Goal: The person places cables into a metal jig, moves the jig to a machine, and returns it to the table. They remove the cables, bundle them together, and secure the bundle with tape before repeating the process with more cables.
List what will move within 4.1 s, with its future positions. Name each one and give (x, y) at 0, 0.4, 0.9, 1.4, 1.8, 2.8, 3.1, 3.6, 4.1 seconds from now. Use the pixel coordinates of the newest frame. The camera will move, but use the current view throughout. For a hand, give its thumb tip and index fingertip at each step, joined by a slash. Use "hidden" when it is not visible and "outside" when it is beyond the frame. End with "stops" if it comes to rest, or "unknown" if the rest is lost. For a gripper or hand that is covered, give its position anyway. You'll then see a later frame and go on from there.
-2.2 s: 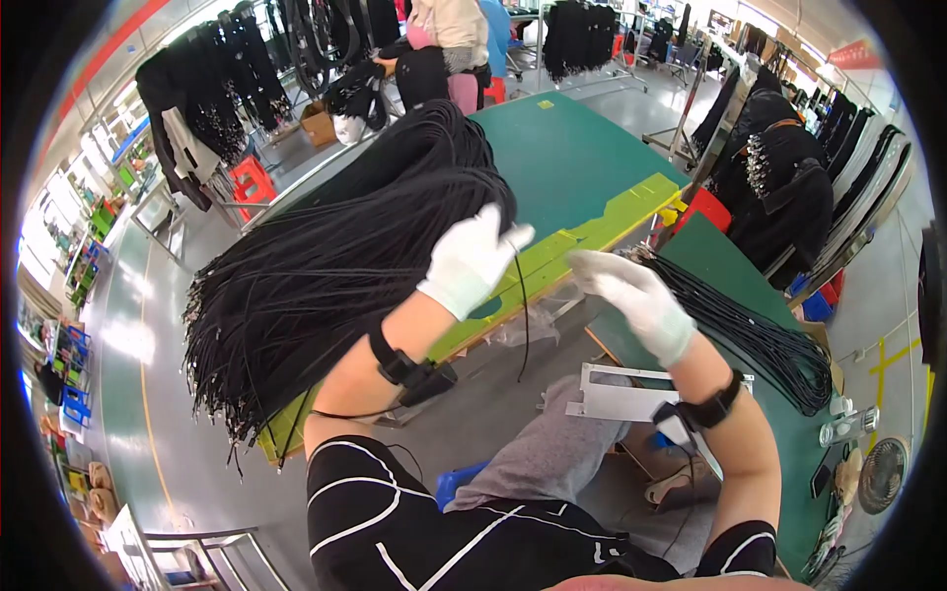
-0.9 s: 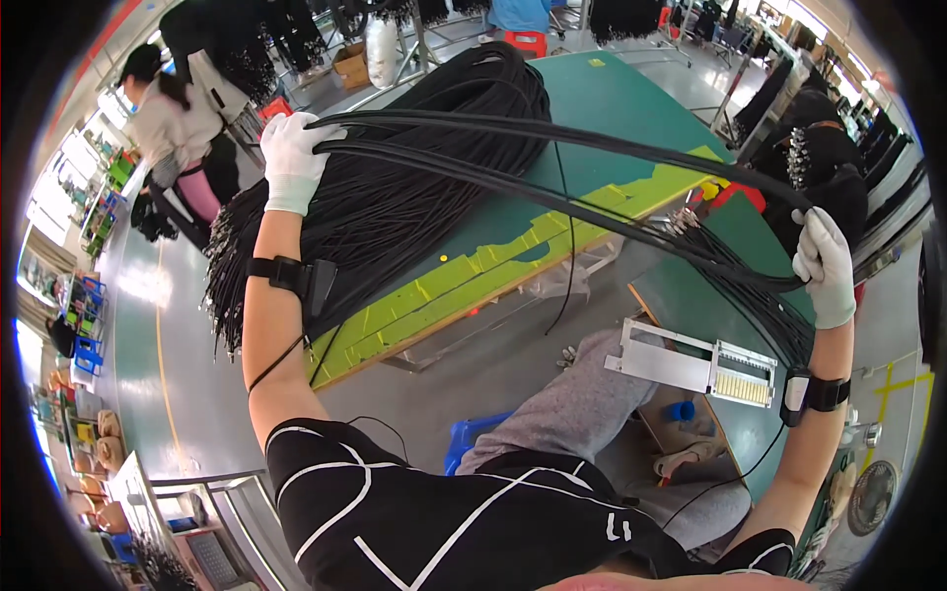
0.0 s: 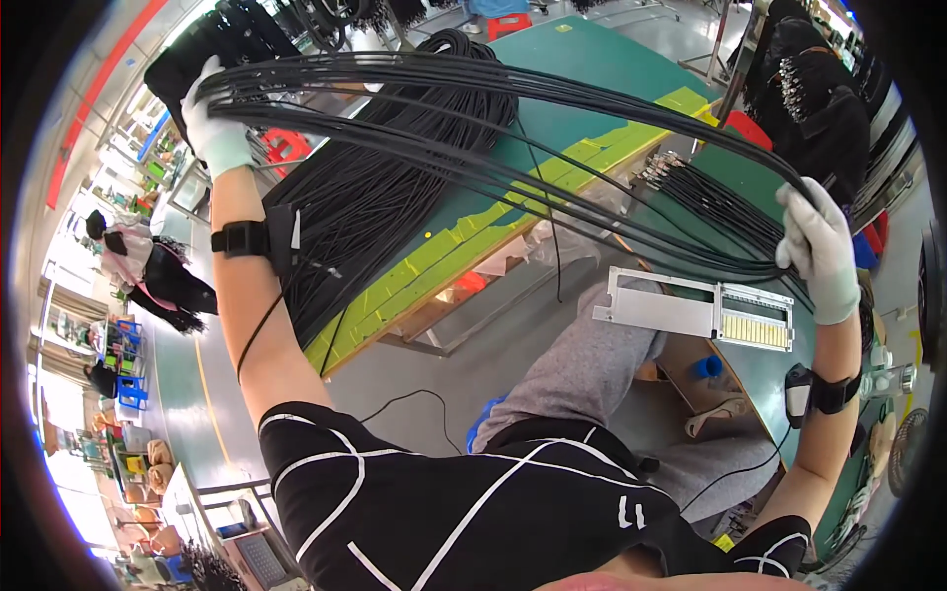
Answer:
small bundle of looped black cables: (511, 133) (519, 186) (678, 267) (760, 400) (776, 419) (784, 413) (784, 412) (790, 410) (789, 400)
metal cable jig: (698, 312) (698, 312) (698, 312) (698, 312) (720, 312) (700, 327) (705, 327) stops
left hand: (234, 84)/(235, 63) (233, 61)/(232, 41) (475, 136)/(498, 124) (719, 327)/(722, 317) (733, 322)/(748, 302) (679, 314)/(688, 267) (716, 286)/(730, 246) (711, 278)/(716, 268) (719, 304)/(715, 299)
right hand: (801, 186)/(786, 190) (805, 216)/(788, 224) (873, 349)/(868, 340) (842, 420)/(856, 410) (744, 351)/(752, 341) (756, 368)/(771, 347) (746, 353)/(762, 332) (743, 347)/(751, 339) (737, 335)/(743, 328)

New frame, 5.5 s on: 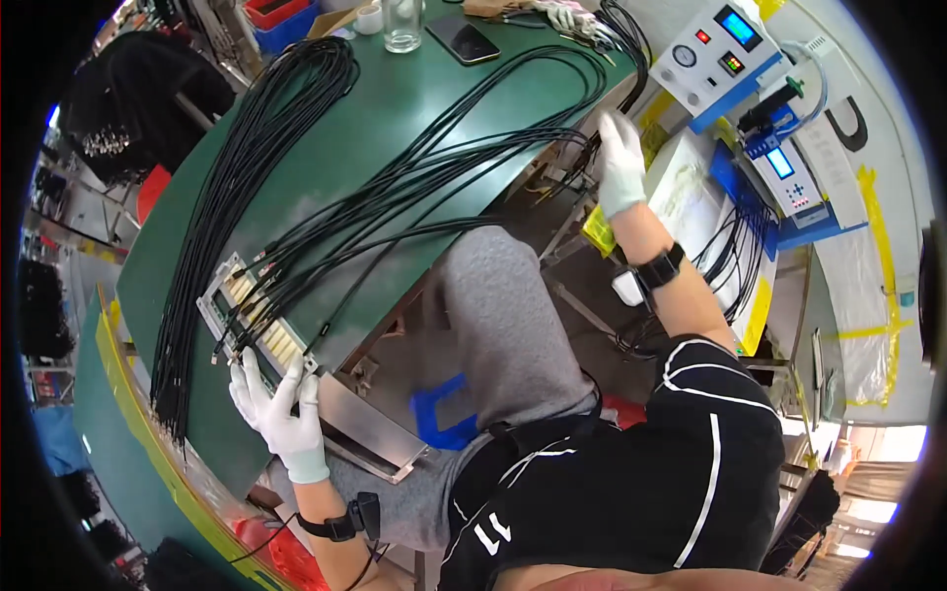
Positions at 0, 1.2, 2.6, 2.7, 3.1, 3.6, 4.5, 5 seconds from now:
small bundle of looped black cables: (407, 185) (407, 185) (404, 191) (407, 193) (415, 188) (408, 191) (382, 197) (407, 192)
left hand: (311, 382)/(297, 361) (314, 377)/(298, 362) (270, 386)/(268, 385) (263, 384)/(259, 379) (257, 386)/(251, 372) (302, 371)/(282, 351) (295, 370)/(290, 372) (277, 378)/(270, 377)
right hand: (589, 125)/(595, 119) (401, 135)/(389, 117) (305, 334)/(303, 324) (308, 329)/(304, 320) (316, 324)/(315, 315) (308, 323)/(303, 311) (306, 371)/(301, 352) (314, 336)/(309, 323)

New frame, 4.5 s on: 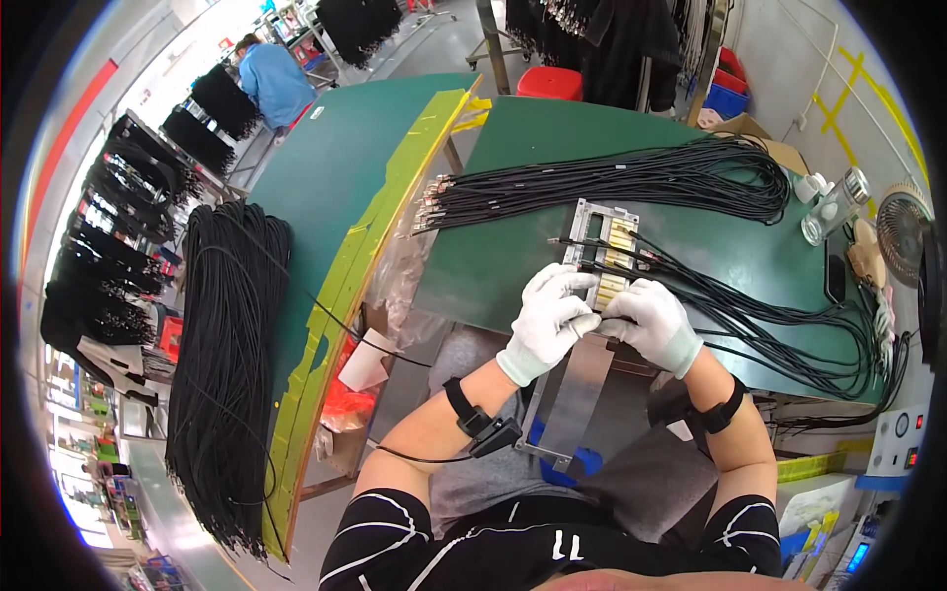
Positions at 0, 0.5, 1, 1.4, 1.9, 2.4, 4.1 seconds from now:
small bundle of looped black cables: (725, 307) (737, 323) (737, 324) (734, 318) (744, 324) (725, 317) (725, 322)
left hand: (594, 321)/(587, 317) (573, 307)/(569, 300) (559, 289)/(560, 283) (594, 322)/(597, 300) (569, 285)/(558, 280) (593, 309)/(586, 304) (585, 290)/(572, 279)
right hand: (599, 332)/(611, 319) (626, 323)/(632, 313) (629, 307)/(635, 303) (624, 307)/(629, 299) (642, 285)/(648, 281) (610, 320)/(614, 309) (589, 274)/(592, 266)

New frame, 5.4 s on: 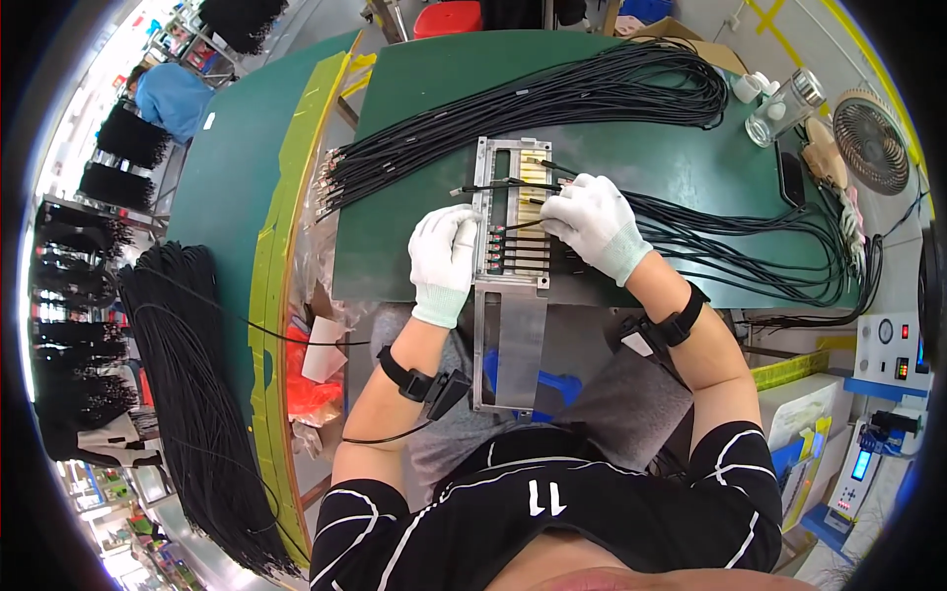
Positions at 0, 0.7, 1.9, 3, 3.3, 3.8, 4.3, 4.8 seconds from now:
left hand: (471, 224)/(473, 222) (517, 235)/(509, 217) (469, 209)/(474, 203) (523, 239)/(526, 218) (517, 228)/(513, 212) (499, 213)/(489, 215) (486, 206)/(475, 209) (468, 199)/(463, 198)
right hand: (547, 226)/(554, 220) (563, 209)/(567, 197) (569, 219)/(571, 215) (577, 183)/(585, 174) (561, 200)/(570, 193) (516, 222)/(519, 199) (556, 211)/(559, 198) (554, 208)/(559, 202)

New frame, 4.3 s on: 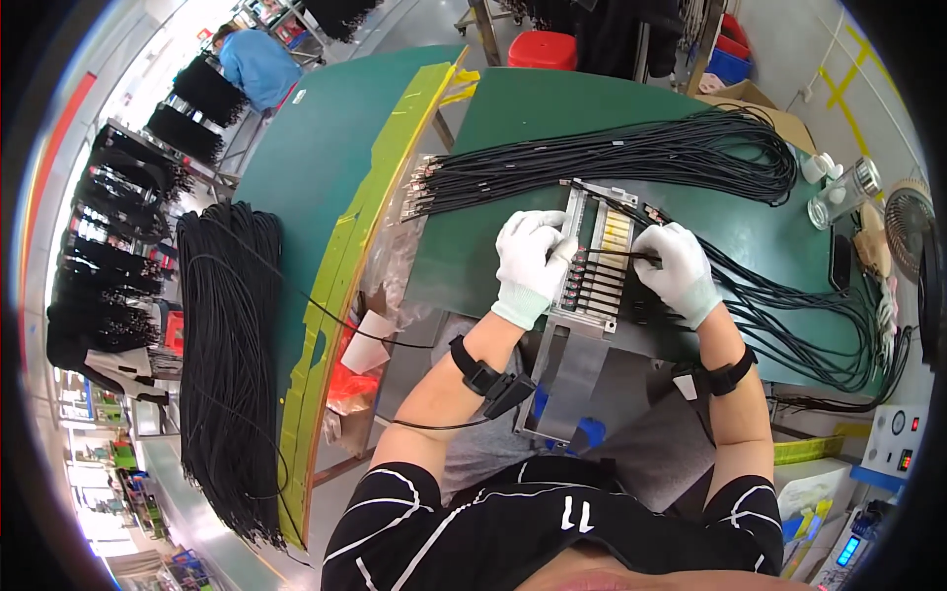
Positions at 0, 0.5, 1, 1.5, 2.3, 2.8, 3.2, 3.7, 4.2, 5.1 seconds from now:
left hand: (570, 244)/(560, 245) (554, 234)/(549, 232) (560, 240)/(562, 236) (607, 289)/(609, 258) (595, 259)/(584, 257) (585, 252)/(579, 254) (594, 254)/(587, 253) (597, 254)/(583, 255) (595, 257)/(586, 258) (593, 257)/(594, 261)
right hand: (631, 262)/(637, 250) (630, 259)/(635, 254) (637, 268)/(642, 266) (640, 229)/(649, 223) (600, 275)/(608, 259) (597, 272)/(604, 253) (595, 273)/(603, 259) (601, 275)/(608, 258) stops

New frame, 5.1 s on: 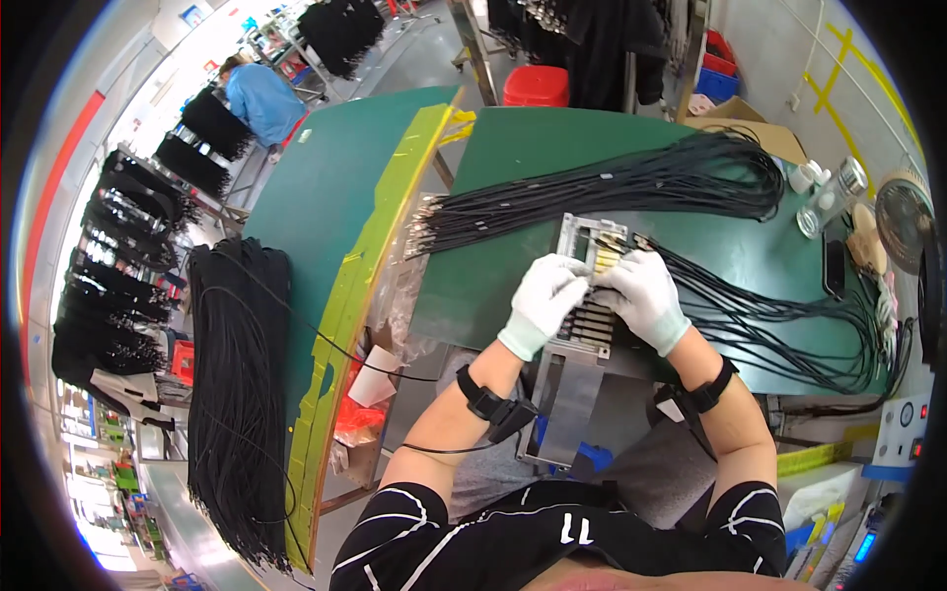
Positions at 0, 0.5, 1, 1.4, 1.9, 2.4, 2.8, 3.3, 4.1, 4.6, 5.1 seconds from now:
left hand: (580, 285)/(581, 289) (567, 276)/(569, 275) (563, 277)/(561, 294) (572, 280)/(564, 288) (578, 281)/(568, 287) (575, 287)/(570, 296) (562, 271)/(556, 271) (539, 261)/(538, 253) (586, 293)/(587, 274) (567, 269)/(565, 263) (545, 257)/(544, 252)
right hand: (594, 298)/(597, 285) (584, 295)/(590, 282) (587, 293)/(593, 275) (588, 299)/(590, 282) (585, 297)/(592, 281) (587, 293)/(594, 280) (613, 282)/(618, 265) (623, 269)/(625, 268) (625, 254)/(632, 249) (619, 264)/(625, 257) (613, 266)/(617, 262)

